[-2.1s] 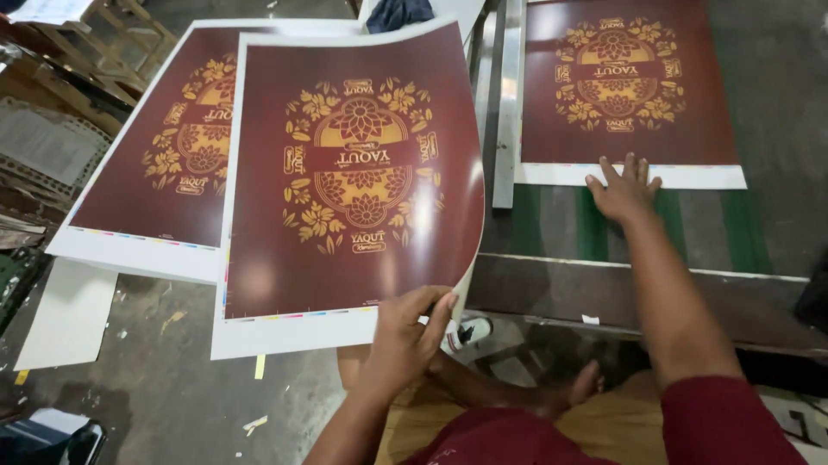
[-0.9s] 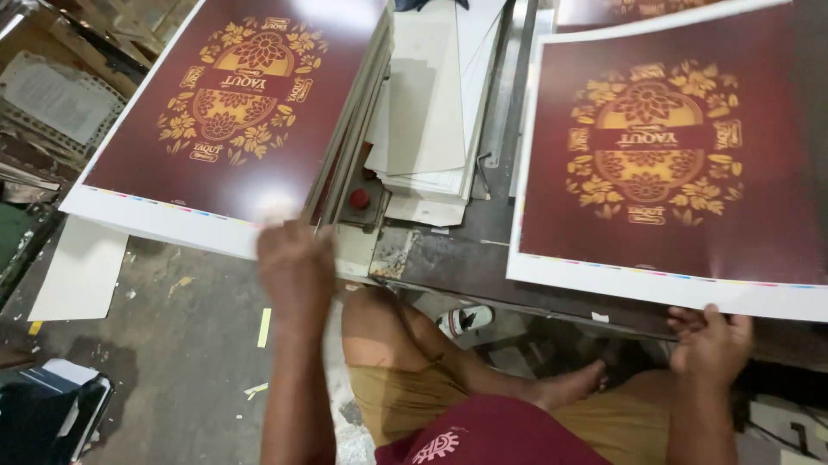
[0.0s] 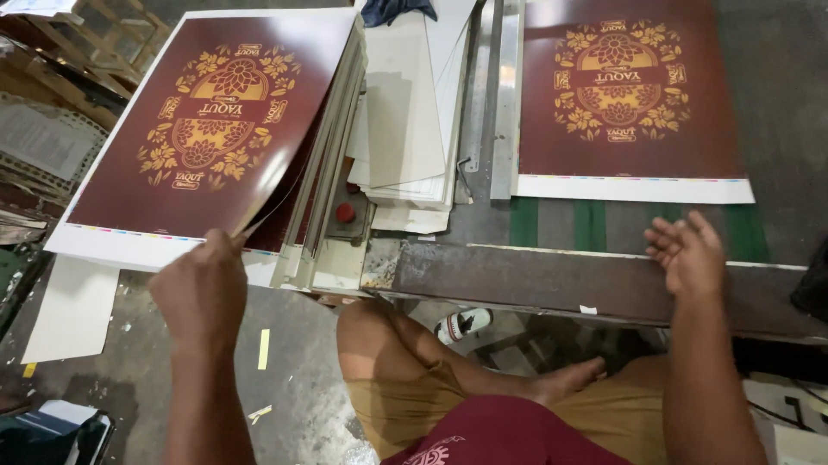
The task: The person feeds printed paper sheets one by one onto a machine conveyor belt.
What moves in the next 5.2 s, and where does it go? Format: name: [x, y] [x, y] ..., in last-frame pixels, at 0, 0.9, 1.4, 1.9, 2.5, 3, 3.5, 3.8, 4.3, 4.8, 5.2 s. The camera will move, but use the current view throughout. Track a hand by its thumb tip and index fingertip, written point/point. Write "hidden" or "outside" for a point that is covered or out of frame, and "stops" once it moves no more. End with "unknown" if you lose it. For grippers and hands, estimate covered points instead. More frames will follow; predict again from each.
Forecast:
maroon and gold printed sheet: [220, 116] [440, 143] [628, 161] [642, 146] [615, 54] [614, 13] [614, 13] [614, 13] hidden hidden hidden
maroon and gold printed sheet: hidden [216, 120] [259, 90] [326, 55] [326, 64] [429, 83] [542, 141] [627, 143] [605, 97] [596, 51] [596, 51]
maroon and gold printed sheet: hidden hidden [211, 97] [211, 97] [211, 97] [211, 97] [211, 97] [211, 97] [212, 84] [194, 86] [352, 156]
left hand: [233, 238]/[223, 261] [557, 298]/[540, 273] [323, 238]/[269, 218] [354, 220]/[305, 169] [312, 205]/[301, 175] [379, 249]/[378, 206] [440, 279]/[422, 240] [295, 233]/[237, 217] [271, 244]/[246, 235] [221, 214]/[219, 233] [510, 283]/[509, 272]
right hand: [680, 223]/[690, 213] [529, 291]/[533, 277] [713, 303]/[719, 293] [715, 279]/[725, 263] [680, 139]/[676, 137] [541, 251]/[532, 206] [619, 275]/[620, 264] [681, 293]/[685, 283] [647, 221]/[651, 208] [624, 239]/[624, 225] [494, 313]/[491, 285]

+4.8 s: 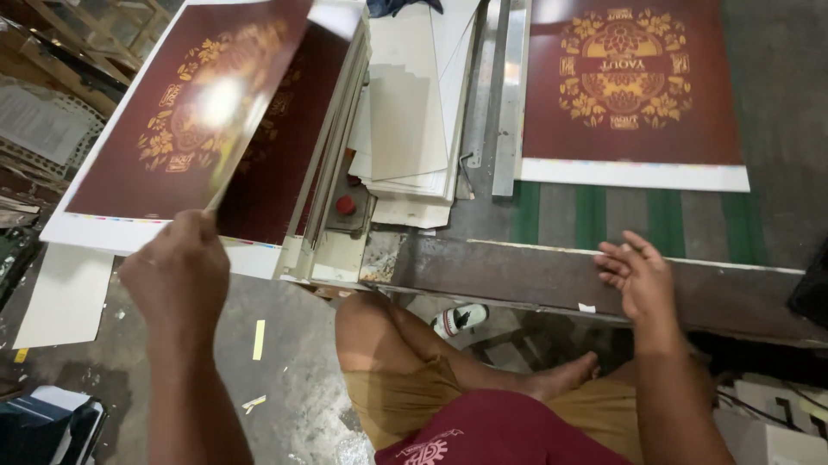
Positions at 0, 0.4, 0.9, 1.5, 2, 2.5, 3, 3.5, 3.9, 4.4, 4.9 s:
maroon and gold printed sheet: [207, 98] [361, 165] [557, 173] [625, 184] [624, 115] [622, 58] outside outside hidden hidden hidden
maroon and gold printed sheet: [272, 136] [272, 136] [272, 136] [226, 119] [226, 122] [220, 114] [330, 124] [502, 131] [612, 146] [606, 104] [630, 41]
left hand: [222, 216]/[219, 235] [513, 292]/[512, 281] [323, 232]/[279, 217] [254, 232]/[239, 254] [269, 247]/[254, 265] [251, 251]/[242, 271] [435, 247]/[431, 255] [400, 263]/[394, 254] [295, 269]/[259, 244] [267, 267]/[245, 254] [237, 260]/[227, 274]
right hand: [624, 247]/[625, 232] [494, 319]/[491, 291] [667, 311]/[676, 294] [722, 336]/[733, 318] [723, 227]/[729, 215] [706, 149]/[705, 143] [523, 267]/[519, 245] [610, 263]/[616, 245] [723, 294]/[725, 284] [707, 215]/[708, 206] [644, 221]/[661, 207]

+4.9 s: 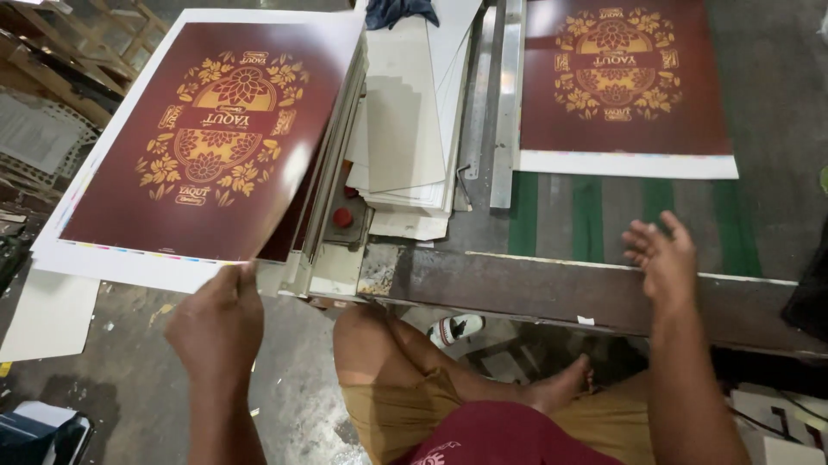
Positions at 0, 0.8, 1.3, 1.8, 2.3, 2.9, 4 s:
maroon and gold printed sheet: [222, 127] [521, 135] [657, 157] [633, 102] [646, 61] [646, 61] hidden
maroon and gold printed sheet: hidden [263, 119] [263, 114] [267, 123] [294, 97] [503, 151] [629, 116]
maroon and gold printed sheet: hidden hidden hidden hidden [172, 197] [172, 197] [280, 132]
left hand: [249, 265]/[240, 279] [479, 291]/[471, 260] [311, 274]/[298, 250] [327, 279]/[315, 275] [362, 252]/[359, 242] [437, 311]/[430, 295] [298, 266]/[298, 251]
right hand: [648, 226]/[665, 211] [608, 273]/[607, 264] [737, 297]/[738, 287] [699, 218]/[695, 213] [604, 265]/[599, 249] [641, 281]/[644, 263] [724, 233]/[721, 225]

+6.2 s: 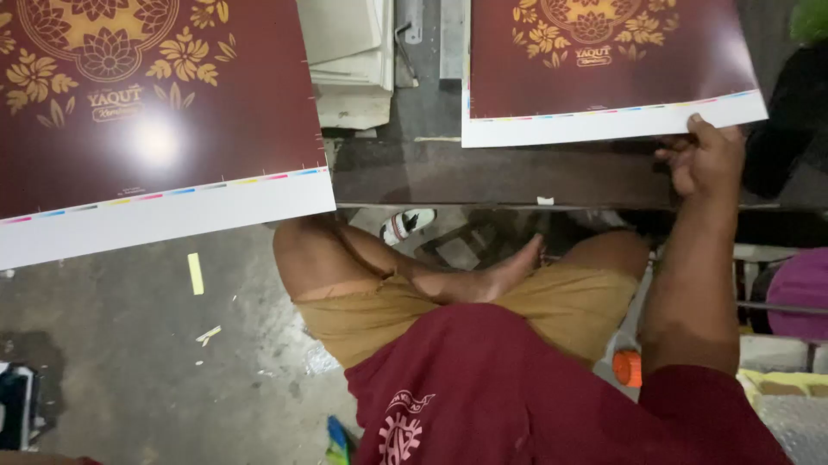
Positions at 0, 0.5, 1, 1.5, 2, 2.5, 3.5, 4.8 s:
maroon and gold printed sheet: [595, 15] outside outside outside hidden hidden hidden hidden
maroon and gold printed sheet: hidden [174, 16] [271, 16] [524, 29] [657, 73] [647, 8] outside hidden
maroon and gold printed sheet: hidden [182, 3] [182, 3] [182, 3] [182, 3] [152, 18] [452, 26] [663, 8]
right hand: [694, 117]/[694, 98] [677, 179]/[683, 160] [614, 192]/[606, 174] [569, 220]/[562, 188] [733, 219]/[716, 215] [712, 124]/[715, 116] [491, 249]/[493, 214] [694, 144]/[694, 135]

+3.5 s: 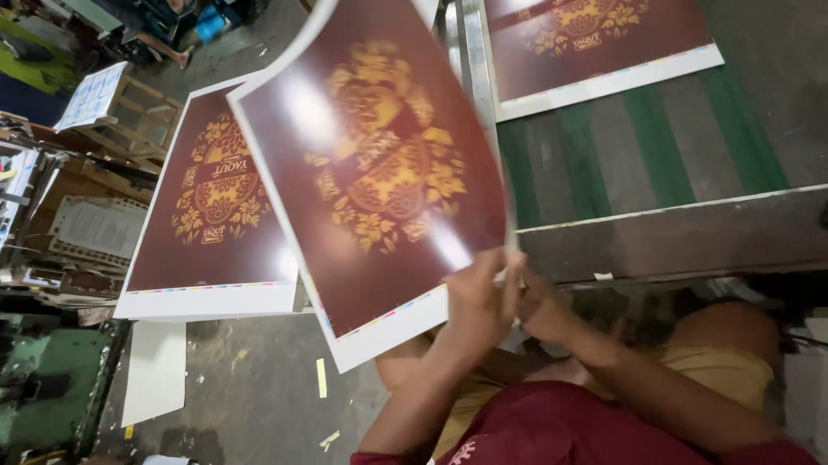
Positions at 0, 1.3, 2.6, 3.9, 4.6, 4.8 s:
maroon and gold printed sheet: [382, 152] [607, 95] [608, 48] hidden hidden hidden
maroon and gold printed sheet: [217, 178] [228, 176] [464, 135] [578, 78] [527, 14] [527, 14]
maroon and gold printed sheet: hidden hidden [280, 177] [271, 183] [272, 171] [340, 157]
left hand: [520, 260]/[513, 255] [273, 289]/[271, 312] [478, 288]/[464, 262] [335, 300]/[334, 275] [365, 294]/[364, 268] [451, 282]/[450, 254]
right hand: [498, 306]/[499, 275] [700, 193]/[702, 185] [598, 252]/[597, 237] [684, 152]/[681, 145] [537, 240]/[532, 226] [507, 294]/[489, 274]

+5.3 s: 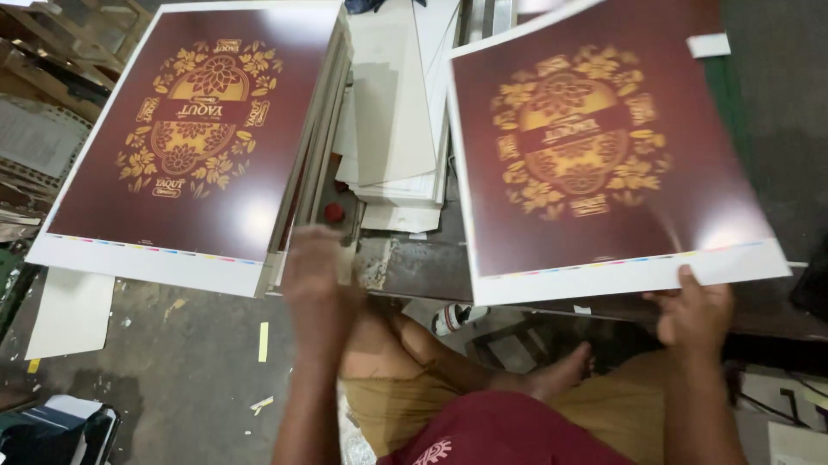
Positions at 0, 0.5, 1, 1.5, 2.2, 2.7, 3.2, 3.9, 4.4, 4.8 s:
maroon and gold printed sheet: [576, 134] [642, 131] [620, 97] [605, 26] outside outside hidden hidden hidden hidden
maroon and gold printed sheet: [198, 119] [198, 119] [196, 108] [193, 98] [302, 144] [593, 123] [605, 108] [556, 21] stops
maroon and gold printed sheet: hidden hidden hidden hidden [167, 121] [167, 121] [186, 120] [166, 129] [326, 131] [510, 124]
left hand: [356, 261]/[332, 232] [263, 255]/[224, 250] [245, 250]/[235, 268] [240, 268]/[237, 269] [499, 268]/[491, 271] [296, 249]/[273, 239] [261, 269]/[217, 266] [216, 257]/[205, 282] [498, 262]/[488, 268] [372, 258]/[360, 239]
right hand: [679, 266]/[682, 258] [735, 271]/[749, 251] [703, 204]/[705, 195] [679, 111]/[678, 106] [455, 328]/[455, 281] [692, 263]/[697, 255] [712, 221]/[717, 209] [653, 204]/[668, 190] [471, 315]/[462, 287] [616, 255]/[617, 244]

